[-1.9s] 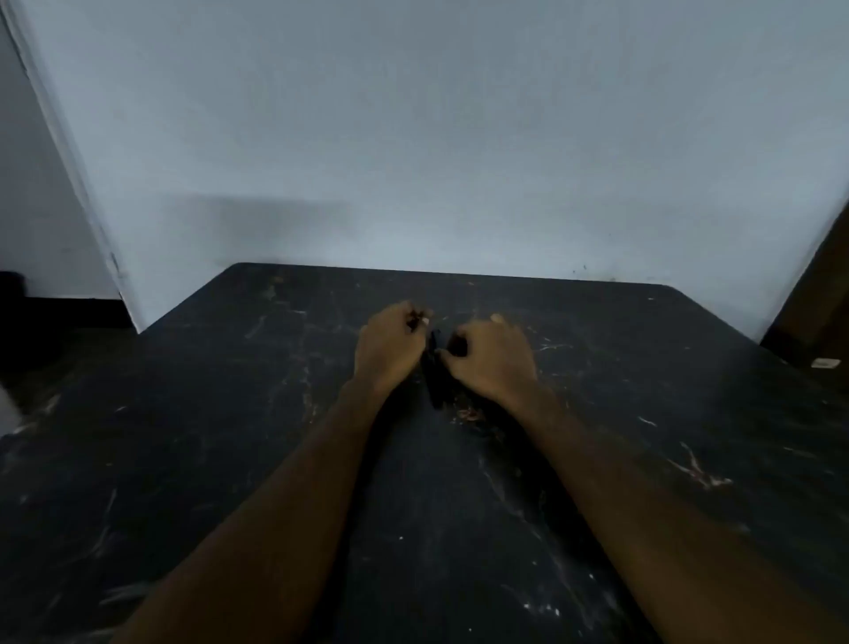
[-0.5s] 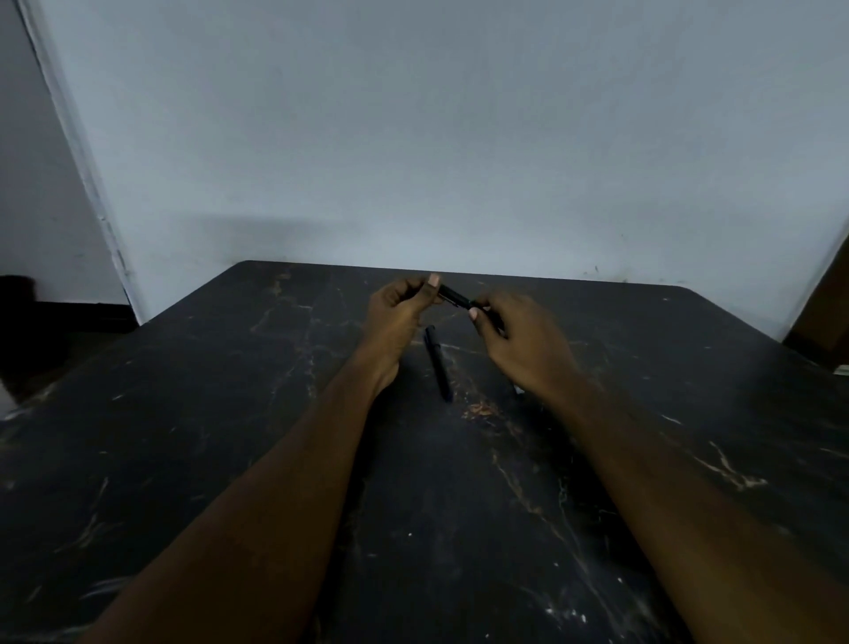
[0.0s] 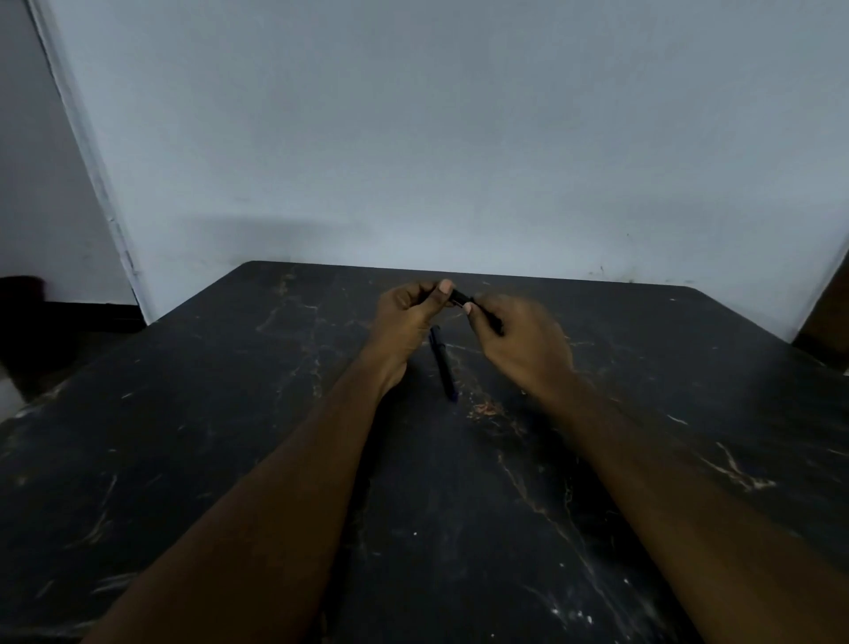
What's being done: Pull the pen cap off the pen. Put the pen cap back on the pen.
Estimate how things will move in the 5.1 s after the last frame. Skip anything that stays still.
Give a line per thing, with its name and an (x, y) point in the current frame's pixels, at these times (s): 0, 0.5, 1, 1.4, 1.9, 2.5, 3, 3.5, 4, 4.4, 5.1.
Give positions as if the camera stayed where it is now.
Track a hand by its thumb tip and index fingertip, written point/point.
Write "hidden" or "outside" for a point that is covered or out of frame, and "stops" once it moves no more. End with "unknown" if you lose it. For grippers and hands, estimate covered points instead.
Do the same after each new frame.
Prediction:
black pen barrel: (487, 316) (493, 321) (513, 313) (511, 307) (494, 314) stops
black pen cap: (451, 295) (422, 286) hidden hidden hidden hidden hidden hidden hidden hidden hidden
black pen grip with blue tip: hidden (470, 306) (493, 296) (482, 290) (461, 292) stops
left hand: (446, 285)/(452, 292) (409, 270)/(421, 282) (399, 316)/(385, 322) (413, 286)/(410, 291) (453, 281)/(458, 278) (448, 271)/(451, 278) (448, 276)/(432, 271) (447, 280)/(431, 267) (451, 283)/(434, 264) (438, 268)/(443, 262) (448, 280)/(448, 270)
right hand: (472, 304)/(467, 311) (473, 310)/(479, 322) (496, 310)/(507, 310) (497, 299)/(494, 294) (484, 308)/(473, 321) (476, 301)/(472, 298) (477, 303)/(474, 321) stops

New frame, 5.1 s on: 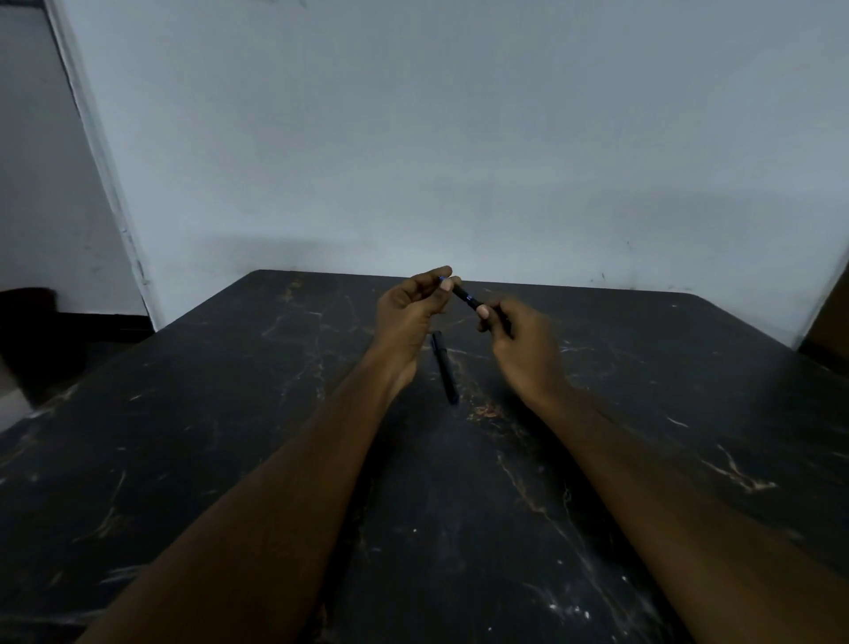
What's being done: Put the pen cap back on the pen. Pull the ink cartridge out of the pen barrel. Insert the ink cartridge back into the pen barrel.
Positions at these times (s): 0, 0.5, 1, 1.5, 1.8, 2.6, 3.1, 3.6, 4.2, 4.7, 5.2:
black pen barrel: (497, 315) (490, 314) (498, 314) (501, 313) (502, 312) (495, 315) (506, 319) (486, 325) (571, 333) (568, 335) (537, 332)
black pen grip with blue tip: (459, 292) (435, 286) (398, 308) hidden hidden hidden (400, 350) stops
blue ink cartridge: hidden (458, 298) (466, 299) (469, 296) (470, 296) (464, 297) (426, 290) (451, 311) (550, 343) (545, 341) hidden
left hand: (449, 285)/(449, 275) (427, 265)/(431, 282) (409, 284)/(391, 295) (417, 329)/(394, 316) (407, 330)/(397, 340) (446, 283)/(445, 290) (381, 265)/(388, 270) (437, 282)/(442, 290) (458, 299)/(459, 299) stops
right hand: (483, 307)/(481, 326) (478, 313)/(465, 295) (490, 313)/(477, 299) (492, 312)/(480, 297) (493, 312)/(482, 297) (481, 309)/(470, 295) (496, 329)/(486, 312) (455, 321)/(462, 334) (546, 344)/(567, 343) (546, 343)/(569, 348) (509, 338)/(537, 355)

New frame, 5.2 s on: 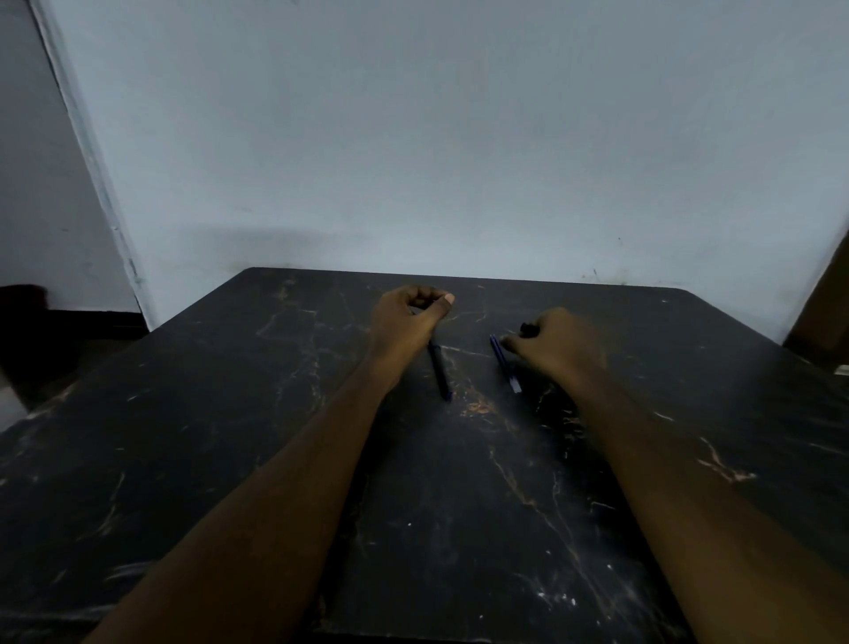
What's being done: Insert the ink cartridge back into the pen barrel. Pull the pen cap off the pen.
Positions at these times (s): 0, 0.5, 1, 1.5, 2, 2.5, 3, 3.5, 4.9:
black pen barrel: (529, 329) (517, 335) (515, 335) (504, 311) (518, 307) (500, 320) (490, 314) stops
blue ink cartridge: (503, 364) (501, 361) (499, 362) (480, 338) (434, 291) (434, 288) (453, 297) stops
left hand: (450, 294)/(448, 295) (449, 294)/(447, 298) (449, 294)/(447, 297) (446, 282)/(452, 304) (404, 264)/(418, 281) (403, 264)/(413, 279) (446, 282)/(449, 297) (448, 287)/(451, 303) (401, 292)/(394, 320)
right hand: (502, 335)/(529, 352) (497, 350)/(518, 361) (494, 345)/(518, 356) (466, 310)/(501, 334) (484, 292)/(501, 319) (484, 321)/(482, 315) (469, 311)/(472, 311) (470, 306)/(472, 307) (475, 306)/(475, 309)

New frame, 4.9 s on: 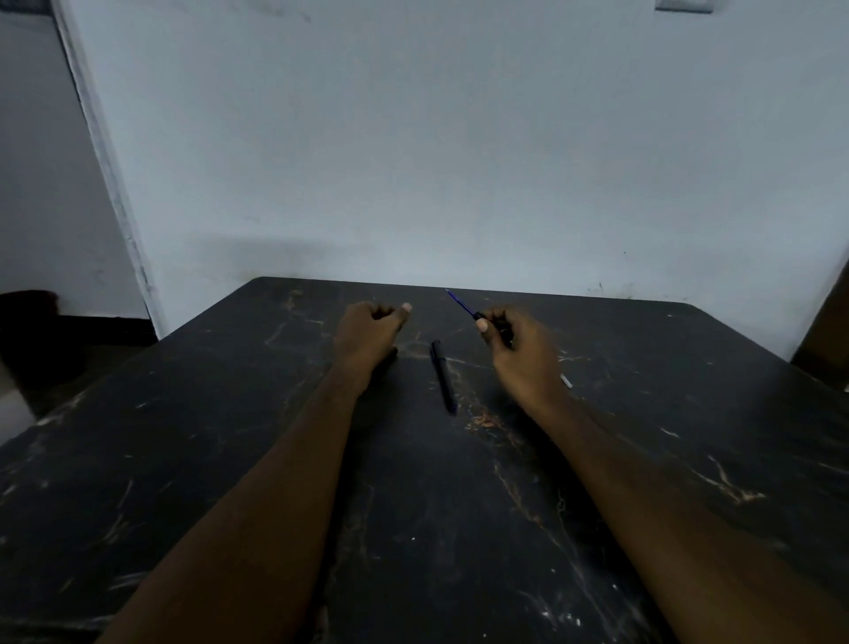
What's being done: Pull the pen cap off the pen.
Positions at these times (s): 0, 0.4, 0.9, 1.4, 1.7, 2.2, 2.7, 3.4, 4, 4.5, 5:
black pen grip with blue tip: hidden (396, 292) (417, 292) (433, 302) (448, 310) (453, 308) (457, 307) (457, 306) (459, 310) stops
left hand: (408, 304)/(399, 332) (396, 288)/(401, 280) (420, 286)/(430, 290) (440, 295)/(447, 300) (457, 306)/(457, 312) (460, 313)/(462, 300) (450, 306)/(455, 297) (448, 301)/(455, 295) (453, 305)/(459, 302) (454, 303)/(459, 305) (451, 300)/(455, 314)

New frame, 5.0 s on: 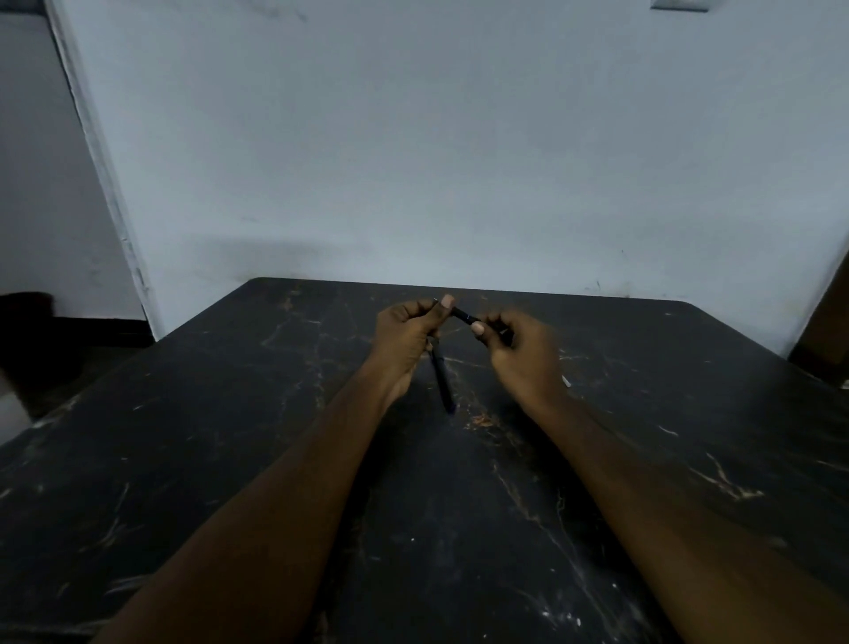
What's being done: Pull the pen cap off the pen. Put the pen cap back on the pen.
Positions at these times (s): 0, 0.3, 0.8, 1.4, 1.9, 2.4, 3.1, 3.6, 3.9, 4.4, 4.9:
black pen cap: hidden hidden hidden (391, 356) (401, 331) (411, 304) (422, 304) (445, 315) (445, 314) (445, 326) (467, 306)
left hand: (450, 299)/(453, 314) (448, 295)/(454, 300) (446, 297)/(453, 303) (403, 298)/(383, 286) (397, 350)/(394, 353) (401, 293)/(412, 299) (415, 288)/(417, 294) (437, 300)/(435, 303) (434, 303)/(437, 303) (432, 317)/(438, 313) (440, 313)/(438, 312)
right hand: (477, 323)/(476, 325) (475, 320)/(474, 326) (475, 318)/(474, 336) (478, 320)/(478, 317) (478, 321)/(480, 318) (474, 327)/(477, 321) (473, 334)/(476, 323) (469, 333)/(473, 323) (468, 331)/(470, 321) (467, 336)/(466, 334) (494, 321)/(497, 323)

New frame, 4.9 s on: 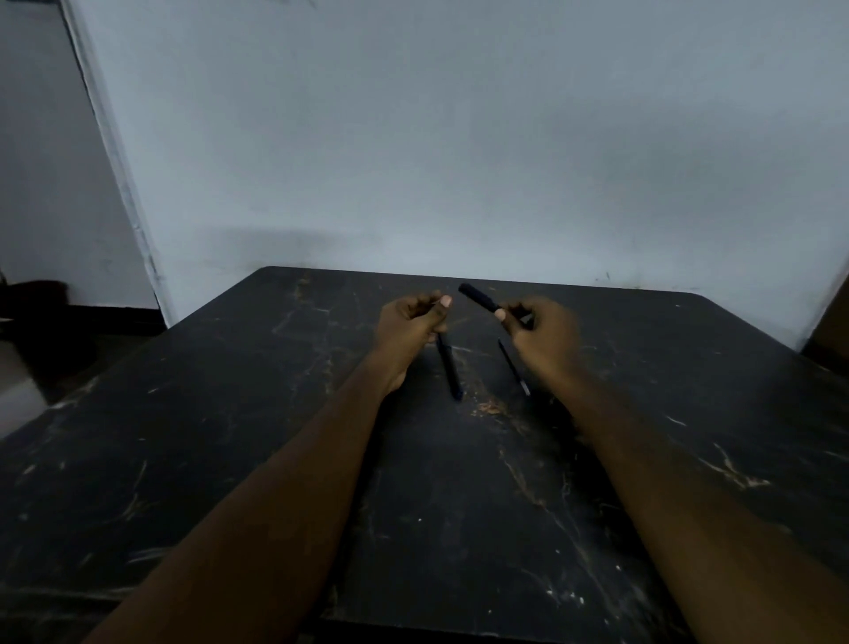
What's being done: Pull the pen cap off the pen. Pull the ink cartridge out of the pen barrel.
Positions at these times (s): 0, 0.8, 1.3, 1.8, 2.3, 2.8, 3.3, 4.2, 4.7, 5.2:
black pen barrel: (513, 313) (534, 356) (550, 358) stops
black pen cap: (475, 295) (517, 336) (519, 337) hidden hidden hidden hidden hidden hidden hidden
black pen with blue tip: (452, 377) (446, 380) (430, 346) (471, 322) (490, 321) (491, 324) (489, 327) (499, 315) (484, 309) (483, 310)
black pen cap: (442, 343) (443, 338) (438, 301) (435, 286) (459, 304) (459, 304) (447, 299) (422, 351) (422, 351) hidden
left hand: (448, 302)/(446, 301) (466, 344)/(444, 324) (437, 307)/(436, 320) (443, 289)/(443, 296) (452, 289)/(451, 295) (447, 291)/(449, 296) (435, 286)/(434, 289) (430, 312)/(423, 323) (450, 281)/(459, 280) (452, 276)/(462, 281)
right hand: (502, 310)/(505, 312) (517, 339)/(534, 351) (538, 311)/(544, 322) (467, 325)/(471, 331) (474, 316)/(476, 320) (474, 315)/(472, 334) (473, 322)/(481, 338) (485, 319)/(497, 324) (481, 302)/(467, 316) (472, 304)/(470, 323)

